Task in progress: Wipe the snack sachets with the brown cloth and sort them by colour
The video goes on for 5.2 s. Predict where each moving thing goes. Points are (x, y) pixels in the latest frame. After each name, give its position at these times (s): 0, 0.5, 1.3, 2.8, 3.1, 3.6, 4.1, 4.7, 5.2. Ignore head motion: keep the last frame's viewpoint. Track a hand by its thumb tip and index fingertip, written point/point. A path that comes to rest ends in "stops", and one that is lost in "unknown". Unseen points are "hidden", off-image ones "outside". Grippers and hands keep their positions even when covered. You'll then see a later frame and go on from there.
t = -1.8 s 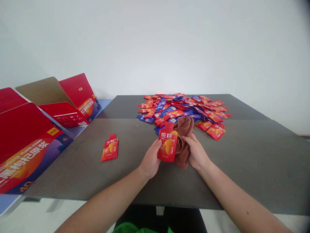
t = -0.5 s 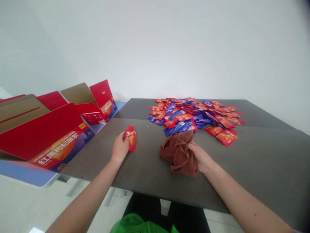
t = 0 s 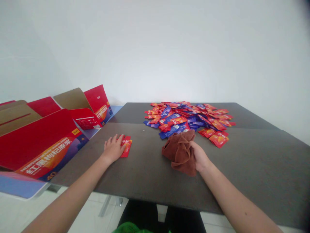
brown cloth: (180, 152) (180, 152) (184, 162) (173, 147) (184, 140) (189, 135) (176, 146) (176, 147) (176, 151)
red snack sachet: hidden (166, 128) (182, 145) (169, 160) (178, 145) (181, 149) (173, 156) (163, 166) (133, 148)
left hand: (125, 143)/(123, 135) (164, 131)/(164, 128) (173, 154)/(173, 148) (173, 152)/(174, 155) (178, 161)/(177, 164) (178, 162)/(180, 166) unknown
right hand: (183, 144)/(182, 140) (184, 144)/(182, 140) (184, 139)/(181, 137) (172, 151)/(173, 146) (178, 143)/(179, 135) (190, 136)/(188, 132) (172, 153)/(171, 150) (174, 148)/(174, 146) (178, 143)/(174, 143)

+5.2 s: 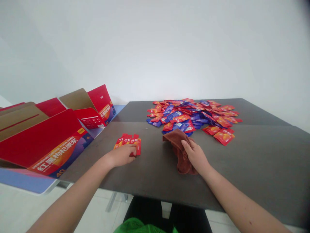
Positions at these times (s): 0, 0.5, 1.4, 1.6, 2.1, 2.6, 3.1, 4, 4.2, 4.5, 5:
brown cloth: (179, 149) (176, 151) (182, 158) (182, 168) (184, 167) (184, 152) (185, 154) (178, 165) (174, 163) (175, 165) (175, 159)
red snack sachet: hidden (173, 124) (188, 147) (178, 155) (176, 146) (163, 138) (171, 150) (167, 144) (159, 139) (155, 142) (136, 143)
left hand: (134, 156)/(136, 157) (168, 124)/(170, 118) (159, 132)/(164, 131) (162, 137)/(167, 136) (164, 135)/(165, 131) (161, 140)/(164, 139) (172, 149)/(176, 148) (163, 141)/(167, 142) (156, 138)/(161, 139) (154, 139)/(158, 139) (133, 140)/(134, 134)
right hand: (181, 141)/(177, 141) (173, 147)/(171, 147) (183, 140)/(170, 143) (177, 152)/(169, 150) (176, 151)/(172, 146) (187, 140)/(185, 136) (181, 143)/(181, 142) (173, 159)/(168, 149) (173, 167)/(167, 159) (172, 163)/(167, 153) (176, 152)/(172, 144)

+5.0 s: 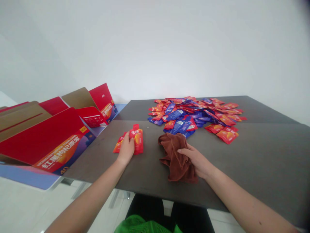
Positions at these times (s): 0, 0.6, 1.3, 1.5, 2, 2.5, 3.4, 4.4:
brown cloth: (176, 157) (177, 157) (179, 157) (180, 154) (189, 156) (190, 166) (178, 142) (186, 145)
red snack sachet: (137, 140) (146, 143) stops
red snack sachet: hidden hidden (167, 122) (165, 124) (180, 147) (191, 137) (182, 162) (136, 143)
left hand: (134, 138)/(136, 132) (150, 133)/(149, 123) (168, 126)/(167, 126) (161, 126)/(164, 128) (182, 149)/(187, 146) (181, 154)/(185, 143) (181, 155)/(182, 157) (136, 146)/(133, 151)
right hand: (177, 151)/(174, 143) (178, 150)/(173, 139) (178, 149)/(174, 137) (182, 143)/(178, 134) (186, 138)/(188, 138) (191, 135)/(187, 132) (178, 149)/(176, 144) (187, 137)/(192, 147)

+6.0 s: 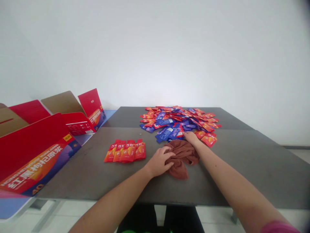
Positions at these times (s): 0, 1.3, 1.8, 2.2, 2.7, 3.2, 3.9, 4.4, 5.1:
brown cloth: (180, 157) (183, 154) (171, 152) (172, 152) (171, 154) (171, 154) (176, 144) stops
red snack sachet: (198, 135) (150, 141) (155, 138) (159, 136) (158, 146) (151, 140) (159, 135) (142, 142) (140, 137)
left hand: (172, 165)/(176, 157) (142, 135)/(153, 133) (160, 145)/(167, 144) (157, 143)/(165, 142) (151, 140)/(158, 139) (144, 135)/(149, 135) (154, 130)/(157, 131) (141, 137)/(143, 139) (137, 140)/(126, 135)
right hand: (181, 130)/(183, 127) (170, 156)/(163, 148) (163, 156)/(159, 148) (159, 160)/(155, 151) (169, 145)/(168, 137) (176, 144)/(171, 140) (179, 132)/(178, 129) stops

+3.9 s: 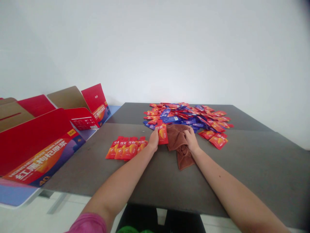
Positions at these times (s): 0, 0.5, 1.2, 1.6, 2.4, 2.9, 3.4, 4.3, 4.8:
red snack sachet: (162, 133) (145, 140) (143, 134) stops
red snack sachet: hidden hidden hidden hidden (207, 134) (201, 135) (204, 140) (157, 141) (167, 152)
red snack sachet: (218, 140) (218, 140) (218, 140) (218, 140) (218, 140) (214, 141) (207, 151) (211, 151) (211, 151)
left hand: (157, 127)/(161, 128) (144, 134)/(146, 137) (139, 138)/(129, 132) (139, 150)/(131, 139) (179, 150)/(178, 137) (178, 152)/(177, 139) (178, 147)/(178, 138) (151, 133)/(160, 132) (166, 141)/(172, 142)
right hand: (185, 131)/(184, 128) (184, 131)/(183, 128) (184, 131)/(183, 128) (183, 130)/(182, 127) (186, 128)/(183, 129) (195, 140)/(199, 135) (205, 139)/(203, 136) (185, 139)/(183, 137) (177, 141)/(176, 142)

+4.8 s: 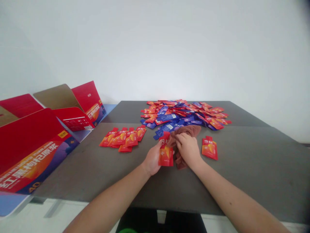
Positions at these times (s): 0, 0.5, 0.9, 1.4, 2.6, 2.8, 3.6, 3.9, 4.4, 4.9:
brown cloth: (182, 142) (176, 148) (176, 154) (173, 153) (181, 158) (173, 160) (178, 147) (167, 145) (172, 160) (167, 181)
red snack sachet: (166, 152) (166, 152) (161, 147) hidden (123, 136) (123, 136) (123, 136) (123, 136) (123, 136) hidden
red snack sachet: (210, 148) (210, 148) (210, 148) (210, 148) (209, 138) (166, 136) (157, 147) (162, 166) (160, 148) (128, 130)
left hand: (164, 140)/(171, 141) (163, 140)/(169, 140) (156, 137)/(162, 138) unknown
right hand: (175, 140)/(174, 141) (172, 143)/(170, 144) (167, 157)/(166, 154) (171, 154)/(168, 155) (215, 144)/(212, 142) (178, 152)/(171, 141) (180, 146)/(174, 139) (166, 154)/(161, 150) (169, 149)/(166, 142) (173, 159)/(168, 156)

